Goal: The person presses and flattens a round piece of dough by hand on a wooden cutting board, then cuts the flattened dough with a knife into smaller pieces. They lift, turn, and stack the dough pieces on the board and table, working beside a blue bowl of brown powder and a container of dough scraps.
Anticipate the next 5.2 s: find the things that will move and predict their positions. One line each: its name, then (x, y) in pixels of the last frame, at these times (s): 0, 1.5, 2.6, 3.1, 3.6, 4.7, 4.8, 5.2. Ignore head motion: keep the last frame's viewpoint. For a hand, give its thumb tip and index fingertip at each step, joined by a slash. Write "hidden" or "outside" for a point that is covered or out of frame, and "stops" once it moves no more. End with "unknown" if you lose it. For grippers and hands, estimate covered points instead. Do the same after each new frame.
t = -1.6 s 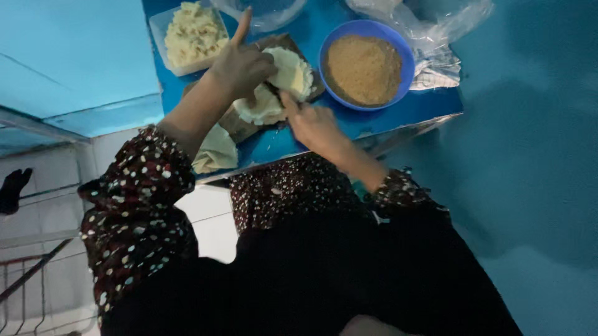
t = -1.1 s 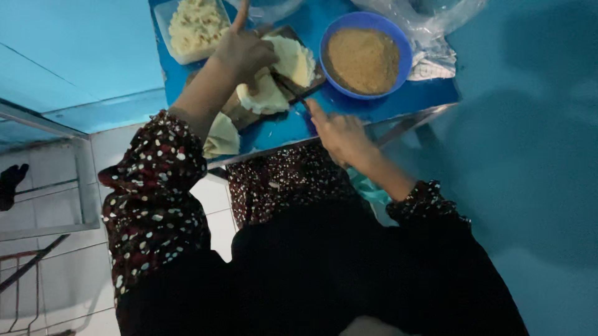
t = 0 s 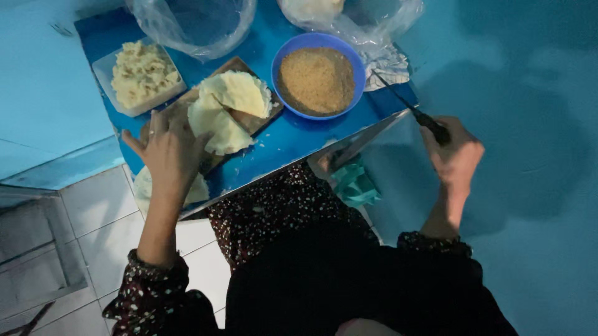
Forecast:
knife with wooden handle: (414, 111) (378, 91) stops
stack of cut dough sheets: (229, 106) (228, 103) (221, 100) (211, 60) (214, 66) (199, 93) (207, 90) (200, 121)
left hand: (207, 139)/(182, 115) (231, 149)/(214, 131) (213, 144)/(207, 127) (216, 137)/(207, 119) (202, 133)/(136, 95) (158, 101)/(147, 86) (173, 96)/(150, 75) (174, 125)/(151, 77)
right hand: (425, 128)/(437, 119) (255, 127)/(236, 111) (239, 116)/(229, 106) (206, 57)/(203, 45) (194, 78)/(177, 59) (208, 136)/(194, 135) (212, 133)/(202, 134) (197, 165)/(147, 115)

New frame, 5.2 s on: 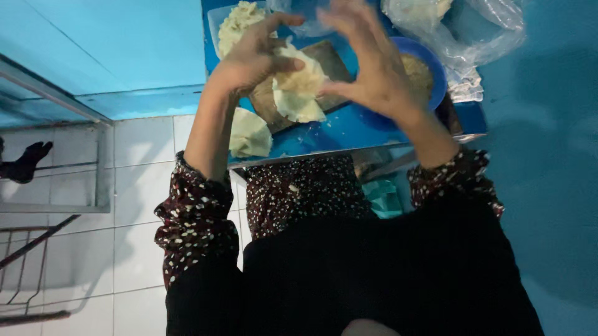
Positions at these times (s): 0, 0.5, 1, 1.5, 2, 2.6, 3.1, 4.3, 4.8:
knife with wooden handle: (448, 110) (448, 110) (448, 110) (448, 110) (448, 110) (448, 110) (448, 110) (450, 104) (482, 120)
stack of cut dough sheets: (299, 80) (313, 99) (305, 79) (298, 88) (297, 89) (288, 96) (306, 86) stops
left hand: (299, 67)/(299, 20) (312, 104)/(271, 14) (294, 80)/(312, 34) (303, 68)/(315, 42) (301, 67)/(304, 43) (288, 98)/(291, 70) (297, 99)/(292, 90) (286, 110)/(289, 101) (314, 122)/(319, 107)
right hand: (317, 102)/(316, 38) (312, 102)/(310, 68) (333, 82)/(330, 36) (314, 99)/(317, 83) (316, 96)/(332, 75) (309, 116)/(321, 100) (309, 67)/(317, 55) (451, 109)/(463, 97) (516, 146)/(518, 133)

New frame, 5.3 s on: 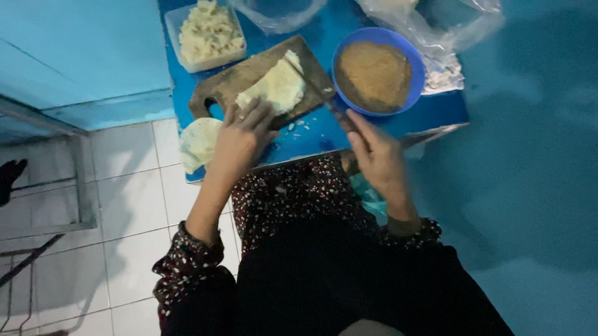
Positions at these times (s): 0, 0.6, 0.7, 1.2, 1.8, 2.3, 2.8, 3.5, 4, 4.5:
knife with wooden handle: (331, 103) (309, 107) (310, 105) (297, 105) (298, 103) (301, 104) (296, 107) (294, 106) (291, 101) (287, 97)
left hand: (276, 136)/(270, 112) (273, 118)/(266, 90) (272, 116)/(264, 88) (264, 105)/(257, 82) (255, 57)/(263, 25) (260, 75)/(282, 44) (257, 89)/(284, 59) (256, 95)/(282, 66) (264, 87)/(284, 61) (261, 89)/(283, 67)
right hand: (352, 133)/(352, 111) (319, 111)/(317, 92) (318, 106)/(316, 84) (307, 110)/(302, 83) (311, 111)/(307, 81) (313, 111)/(311, 81) (309, 116)/(306, 86) (312, 128)/(306, 102) (305, 119)/(300, 93) (302, 118)/(298, 91)

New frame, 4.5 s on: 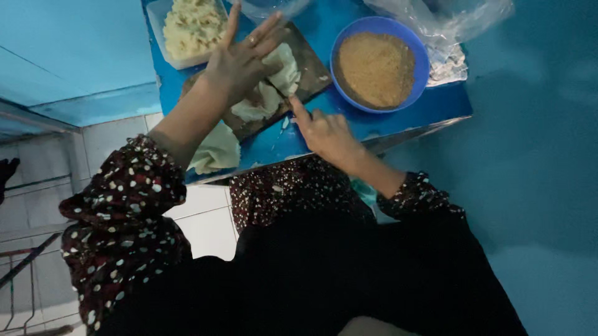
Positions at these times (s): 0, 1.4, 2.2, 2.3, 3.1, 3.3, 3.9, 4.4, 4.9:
knife with wooden handle: (283, 96) (492, 150) (488, 102) (483, 113) (444, 74) (451, 78) (449, 74) (457, 86) (457, 86)
stack of cut dough sheets: (271, 82) (275, 92) (277, 84) (278, 83) (247, 94) (243, 95) (244, 89) (250, 89) (268, 78)
left hand: (255, 94)/(277, 69) (255, 100)/(272, 64) (252, 100)/(243, 79) (255, 100)/(245, 80) (240, 96)/(227, 70) (234, 94)/(222, 70) (238, 93)/(228, 64) (245, 97)/(234, 64) (247, 89)/(242, 58)
right hand: (299, 125)/(293, 97) (475, 170)/(495, 149) (484, 124)/(498, 113) (484, 133)/(497, 123) (443, 94)/(457, 80) (455, 100)/(469, 87) (438, 88)/(454, 70) (297, 53)/(300, 17) (287, 75)/(285, 50)

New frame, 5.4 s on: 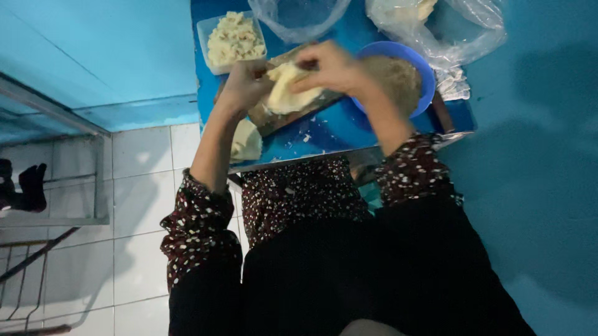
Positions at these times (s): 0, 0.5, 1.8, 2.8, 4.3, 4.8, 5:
knife with wooden handle: (440, 108) (440, 108) (440, 108) (440, 108) (440, 108) (446, 107) (466, 105)
stack of cut dough sheets: (290, 90) (285, 106) (446, 109) (540, 42) hidden (442, 26) (442, 26)
empty clear plastic bag: (299, 18) (299, 18) (304, 15) (324, 26) stops
left hand: (273, 84)/(278, 72) (272, 89)/(274, 80) (346, 50)/(337, 27) (249, 119)/(250, 87) (215, 158)/(195, 145) (235, 157)/(219, 145) (243, 156)/(228, 146)
right hand: (300, 88)/(302, 67) (290, 111)/(287, 82) (453, 121)/(470, 88) (561, 37)/(559, 15) unknown

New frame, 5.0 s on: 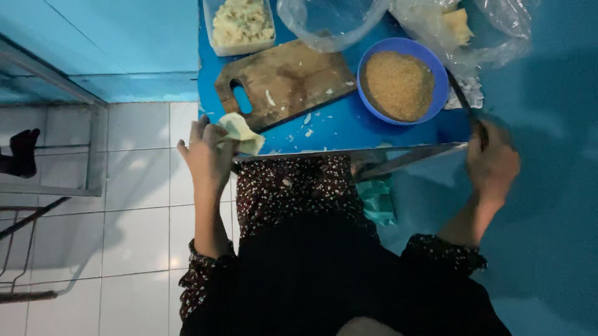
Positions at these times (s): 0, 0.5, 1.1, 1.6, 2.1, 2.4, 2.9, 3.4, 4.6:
round dough sheet: (237, 133) (238, 132) (256, 108) (288, 85) (285, 66) (286, 87) (283, 72) stops
clear plastic bag with dough sheets: (460, 30) (460, 30) (460, 30) (460, 30) (460, 30) (460, 30) (460, 30) outside outside
left hand: (235, 143)/(221, 131) (223, 131)/(220, 126) (251, 109)/(242, 98) (258, 113)/(230, 85) (251, 131)/(238, 106) (248, 116)/(231, 83) (276, 106)/(285, 78) (353, 69)/(380, 43) (409, 8)/outside
right hand: (471, 131)/(476, 120) (460, 120)/(480, 100) (301, 118)/(305, 71) (303, 86)/(306, 80) (296, 58)/(300, 51) (299, 82)/(306, 58) (370, 71)/(372, 58) (439, 4)/(439, 2) outside

